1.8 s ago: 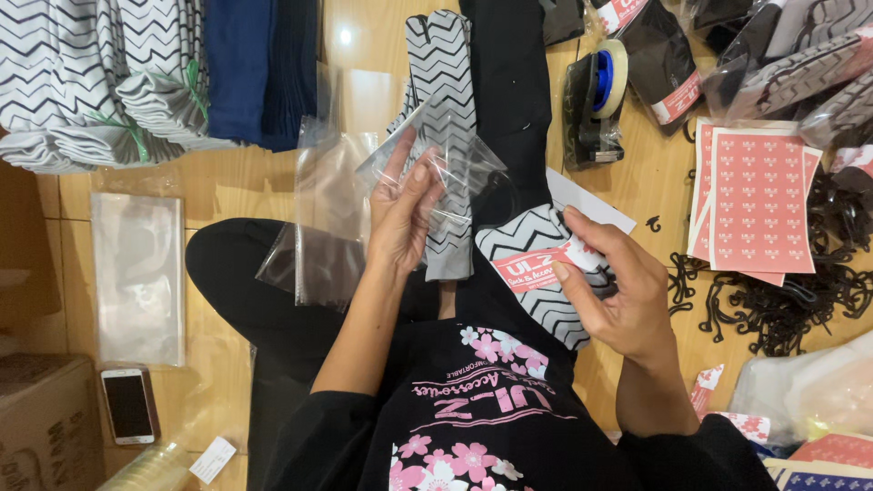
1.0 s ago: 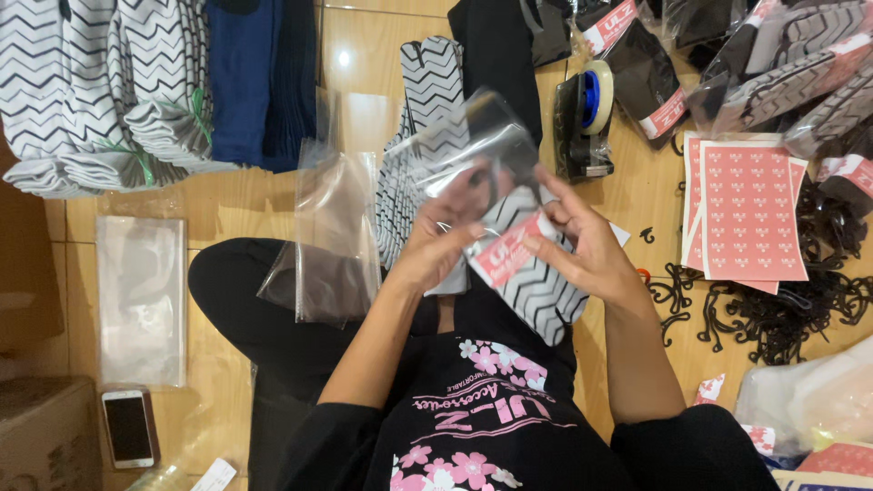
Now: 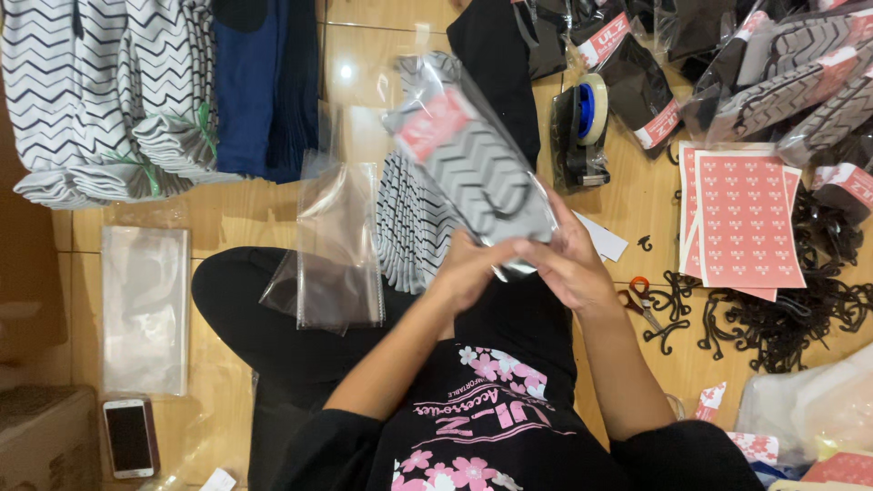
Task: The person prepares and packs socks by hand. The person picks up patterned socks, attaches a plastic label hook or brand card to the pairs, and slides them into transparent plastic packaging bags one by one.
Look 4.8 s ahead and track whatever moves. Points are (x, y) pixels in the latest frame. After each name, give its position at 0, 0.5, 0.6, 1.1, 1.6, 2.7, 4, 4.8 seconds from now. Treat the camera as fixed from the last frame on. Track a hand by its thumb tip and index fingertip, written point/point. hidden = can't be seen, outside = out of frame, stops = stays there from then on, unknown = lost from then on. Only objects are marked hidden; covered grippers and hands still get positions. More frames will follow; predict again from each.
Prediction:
grey zigzag sock pair with pink label: (473, 170) (599, 247) (592, 260) (541, 274) (543, 166) (530, 176) (582, 176) hidden
clear plastic bag: (471, 166) (599, 247) (592, 256) (541, 274) (540, 169) (531, 176) (582, 176) hidden
grey zigzag sock pair: (433, 130) (433, 130) (433, 130) (433, 130) (433, 130) (433, 130) (433, 130) (447, 174)
left hand: (533, 236)/(520, 216) (539, 307)/(546, 292) (555, 362)/(562, 248) (527, 283)/(515, 253) (409, 214)/(413, 211) (490, 217)/(475, 234) (526, 215)/(467, 140) (444, 270)/(429, 232)
right hand: (518, 245)/(534, 180) (674, 190)/(681, 175) (653, 191)/(672, 193) (520, 260)/(524, 243) (586, 221)/(607, 170) (571, 188)/(576, 193) (624, 211)/(605, 175) (452, 73)/(445, 65)

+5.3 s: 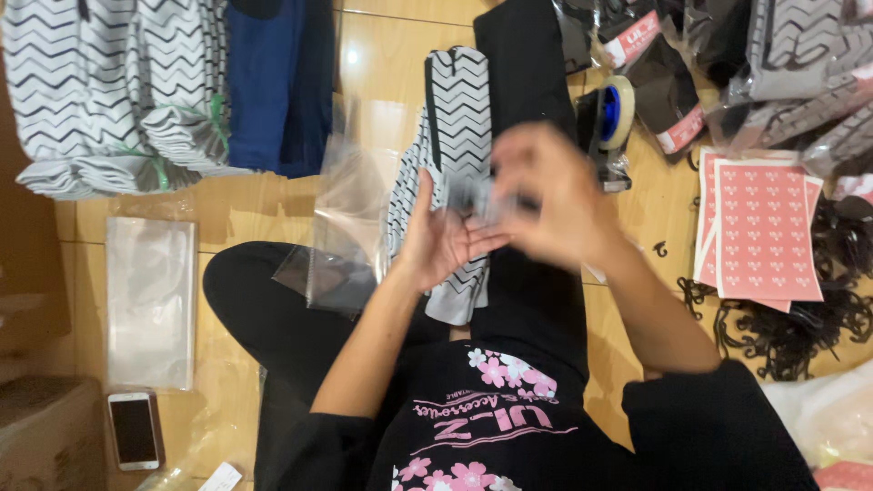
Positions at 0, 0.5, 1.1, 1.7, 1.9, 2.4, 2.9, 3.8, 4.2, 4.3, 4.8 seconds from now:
grey zigzag sock pair: (467, 245) (541, 227) (545, 230) (532, 253) (541, 253) (545, 252) (548, 255) (536, 257) (539, 259) (539, 259) (560, 267)
black plastic hook: hidden hidden hidden hidden hidden hidden hidden hidden (739, 188) (720, 188) (607, 188)
stack of pink sticker sheets: (764, 229) (764, 229) (764, 229) (764, 229) (779, 221) (801, 215) stops
bunch of black plastic hooks: hidden hidden hidden hidden hidden (729, 217) (740, 208) (699, 179) stops
left hand: (415, 169)/(503, 202) (539, 197)/(548, 163) (535, 201)/(547, 178) (519, 226)/(519, 209) (529, 225)/(500, 208) (534, 225)/(503, 209) (538, 226)/(520, 214) (527, 227)/(527, 221) (532, 208)/(533, 219) (531, 206)/(532, 219) (571, 224)/(538, 240)
right hand: (490, 219)/(501, 195) (541, 247)/(550, 227) (551, 265)/(612, 200) (678, 273)/(681, 261) (741, 259)/(775, 235) (745, 248)/(748, 257) (723, 202)/(745, 211) (641, 231)/(657, 228) (718, 203)/(733, 202) (689, 218)/(684, 223) (592, 207)/(604, 174)

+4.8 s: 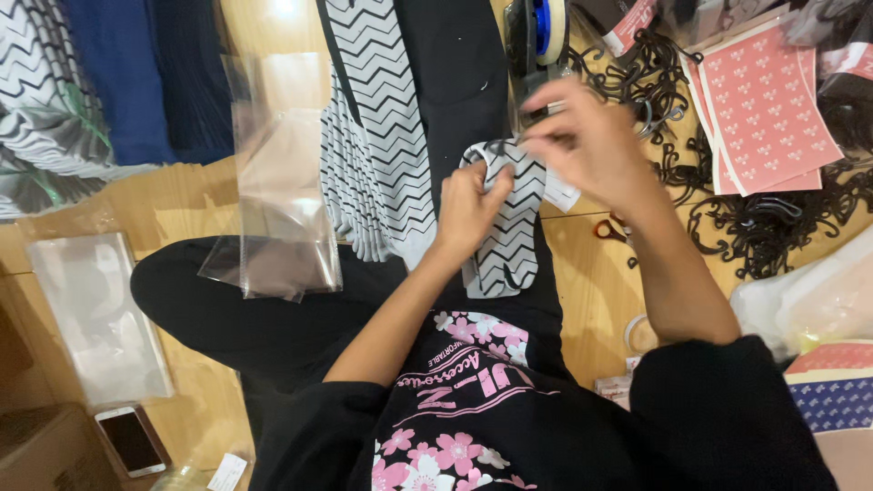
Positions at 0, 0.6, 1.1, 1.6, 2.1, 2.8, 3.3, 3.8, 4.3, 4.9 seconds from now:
grey zigzag sock pair: (505, 218) (495, 211) (491, 253) (489, 249) (494, 245) (494, 245) (508, 227) (510, 231) (509, 228) (510, 203)
black plastic hook: (525, 125) (528, 160) (467, 146) (469, 155) (489, 146) (489, 146) (489, 130) (490, 134) (488, 134) (484, 110)
pink floral brand label strip: hidden (528, 151) (548, 168) (594, 128) (536, 198) (498, 203) (508, 186) stops
clear plastic bag: (286, 200) (286, 200) (286, 200) (286, 200) (286, 200) (286, 200) (286, 200) (286, 200) (286, 200) (284, 163)
left hand: (509, 168)/(476, 193) (512, 238)/(452, 160) (458, 227)/(448, 175) (466, 189)/(452, 166) (441, 183)/(442, 161) (489, 186)/(482, 185) (480, 175)/(482, 191) (498, 175)/(494, 177) (445, 177)/(462, 145) (298, 192)/(316, 178)
right hand: (522, 148)/(528, 108) (506, 191)/(531, 117) (559, 176)/(568, 157) (630, 132)/(637, 127) (540, 190)/(528, 181) (515, 195)/(513, 191) (551, 88)/(561, 88) (550, 164)/(550, 159) (540, 195)/(550, 172) (525, 196)/(532, 158)

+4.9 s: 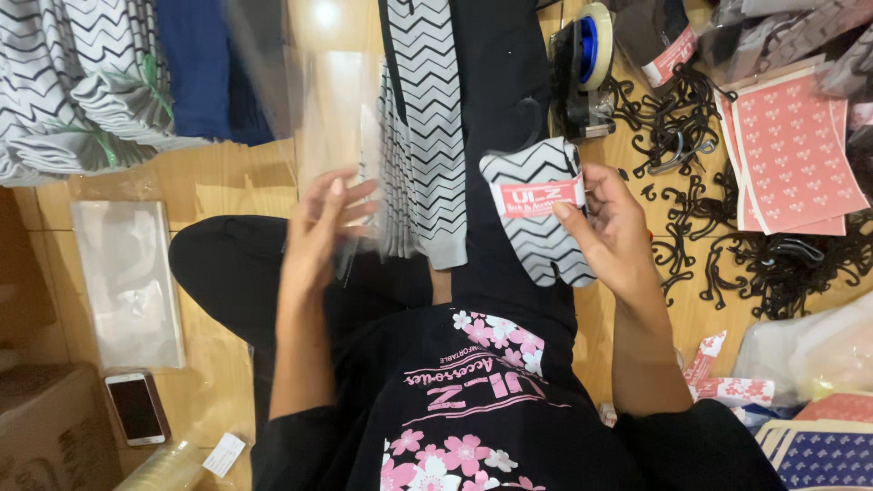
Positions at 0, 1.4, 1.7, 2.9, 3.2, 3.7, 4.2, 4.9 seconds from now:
grey zigzag sock pair: (543, 211) (533, 230) (532, 230) (550, 216) (546, 231) (542, 232) (504, 192) (484, 130)
black plastic hook: (529, 120) hidden (517, 128) (503, 143) (500, 147) (504, 168) (470, 107) (425, 25)
pink floral brand label strip: (540, 199) (532, 220) (532, 219) (545, 205) (533, 216) (537, 224) (496, 179) (458, 96)
clear plastic bag: (334, 150) (446, 137) (460, 108) (456, 123) (460, 136) (475, 118) (481, 123) (476, 115)
left hand: (344, 179)/(359, 169) (423, 142)/(438, 117) (496, 202)/(436, 98) (490, 193)/(460, 99) (497, 229)/(492, 129) (515, 239)/(528, 146) (486, 147)/(458, 107) (549, 226)/(528, 194)
right hand: (560, 205)/(570, 170) (556, 223)/(605, 146) (556, 221)/(587, 146) (567, 208)/(562, 167) (551, 210)/(540, 171) (558, 217)/(565, 127) (506, 226)/(534, 191) (524, 217)/(553, 150)

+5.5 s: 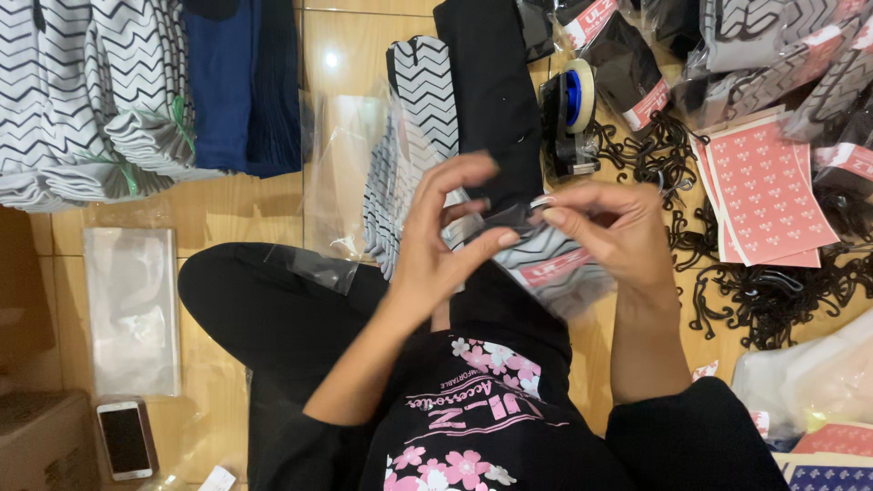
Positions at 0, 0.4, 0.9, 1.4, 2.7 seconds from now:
grey zigzag sock pair: (552, 269) (527, 284) (499, 175) (463, 157) (503, 145)
black plastic hook: (535, 215) (498, 237) (368, 176) (376, 202) hidden
pink floral brand label strip: (554, 269) (526, 288) (449, 180) (440, 168) (506, 105)
clear plastic bag: (548, 262) (524, 277) (494, 175) (466, 157) (504, 149)
left hand: (522, 236)/(487, 163) (500, 255)/(499, 234) (349, 176)/(361, 167) (373, 205)/(379, 203) (473, 208)/(470, 215)
right hand: (537, 218)/(543, 204) (504, 244)/(513, 228) (658, 170)/(670, 128) (646, 134)/(668, 114) (533, 220)/(539, 222)

